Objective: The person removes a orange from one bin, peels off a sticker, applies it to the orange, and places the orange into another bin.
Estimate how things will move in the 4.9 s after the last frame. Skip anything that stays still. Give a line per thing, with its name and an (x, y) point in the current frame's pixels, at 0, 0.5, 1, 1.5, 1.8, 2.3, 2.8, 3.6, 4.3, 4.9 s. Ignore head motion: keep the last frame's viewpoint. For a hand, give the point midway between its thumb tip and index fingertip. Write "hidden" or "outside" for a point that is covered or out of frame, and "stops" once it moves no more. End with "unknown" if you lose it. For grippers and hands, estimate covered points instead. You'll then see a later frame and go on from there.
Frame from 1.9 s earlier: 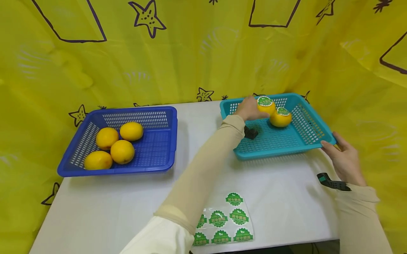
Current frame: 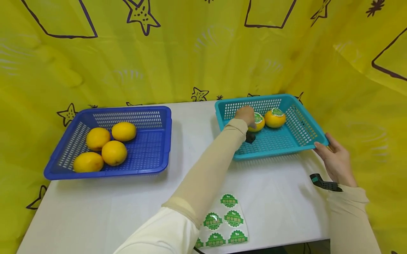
left hand: (257, 122) (256, 113) (221, 133) (155, 145) (101, 150) (38, 161) (39, 161) (52, 158) (59, 158) (58, 159)
right hand: (327, 139) (327, 139) (328, 136) (274, 131) (226, 138) (162, 144) (116, 134) (114, 149) (114, 147) (114, 142)

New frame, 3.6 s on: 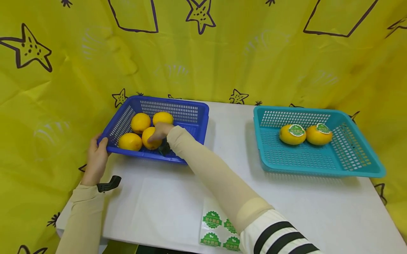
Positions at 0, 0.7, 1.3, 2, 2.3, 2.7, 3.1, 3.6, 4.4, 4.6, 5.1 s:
orange: (151, 138) (152, 138) (153, 133) (160, 128) (187, 142) (222, 162) (231, 175) (231, 173) (234, 172) stops
left hand: (105, 134) (110, 136) (109, 136) (109, 136) (109, 137) (109, 138) (109, 138) (109, 137) (102, 137) (94, 134) (171, 164)
right hand: (154, 136) (154, 135) (155, 129) (164, 125) (191, 138) (226, 159) (236, 173) (236, 170) (237, 167) (238, 166) (260, 177)

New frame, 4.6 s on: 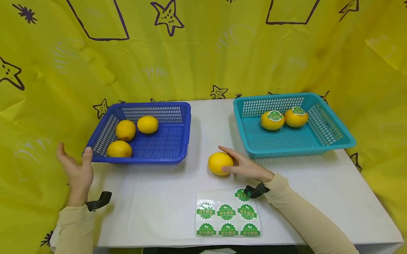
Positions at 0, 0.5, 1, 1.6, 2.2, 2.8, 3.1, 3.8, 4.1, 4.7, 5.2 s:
round green sticker: (242, 195) (242, 195) (242, 195) (242, 191) (242, 187) (240, 184) (240, 179) (224, 164) (221, 161) stops
left hand: (76, 146) (154, 163) (210, 190) (212, 193) (211, 193) (207, 192) (206, 188) (218, 168) (216, 162) (215, 158) (214, 158)
right hand: (223, 158) (244, 165) (255, 183) (252, 190) (249, 186) (251, 185) (251, 179) (233, 161) (231, 158) stops

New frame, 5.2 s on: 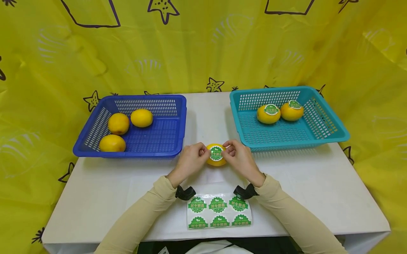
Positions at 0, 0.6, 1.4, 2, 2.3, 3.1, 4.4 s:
orange: (216, 155) (216, 155) (216, 155) (216, 156) (216, 156) (217, 156) (279, 128)
round green sticker: (216, 154) (216, 154) (216, 154) (216, 154) (216, 154) (217, 155) (280, 122)
left hand: (210, 153) (211, 154) (207, 153) (217, 156) (217, 156) (217, 157) (279, 127)
right hand: (226, 150) (225, 152) (227, 153) (232, 156) (258, 151) (347, 131) (349, 133)

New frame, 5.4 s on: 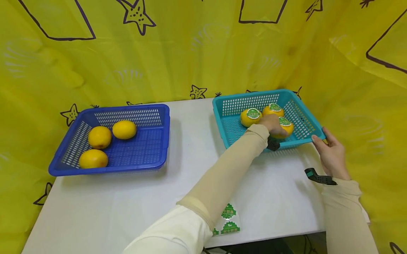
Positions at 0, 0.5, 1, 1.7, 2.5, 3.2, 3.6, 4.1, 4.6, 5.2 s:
left hand: (285, 130) (286, 131) (286, 132) (282, 120) (168, 144) (58, 160) (36, 166) (50, 162) (61, 162) (61, 162)
right hand: (324, 132) (324, 131) (324, 131) (323, 132) (282, 125) (199, 131) (164, 130) (129, 126) (123, 124) (124, 128)

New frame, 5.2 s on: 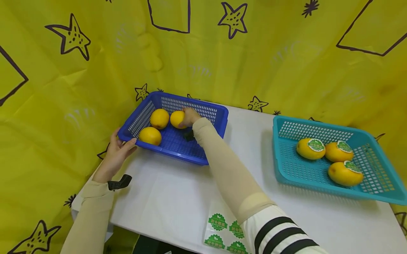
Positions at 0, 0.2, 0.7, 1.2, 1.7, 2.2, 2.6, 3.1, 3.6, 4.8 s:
orange: (179, 119) (179, 120) (180, 116) (179, 119) (187, 133) (232, 161) (249, 176) (244, 176) (246, 176) (249, 173)
left hand: (130, 133) (130, 133) (131, 133) (131, 133) (132, 134) (132, 135) (132, 135) (133, 136) (126, 133) (217, 198)
right hand: (182, 118) (181, 118) (183, 115) (182, 117) (192, 132) (237, 159) (253, 175) (249, 175) (249, 174) (252, 189)

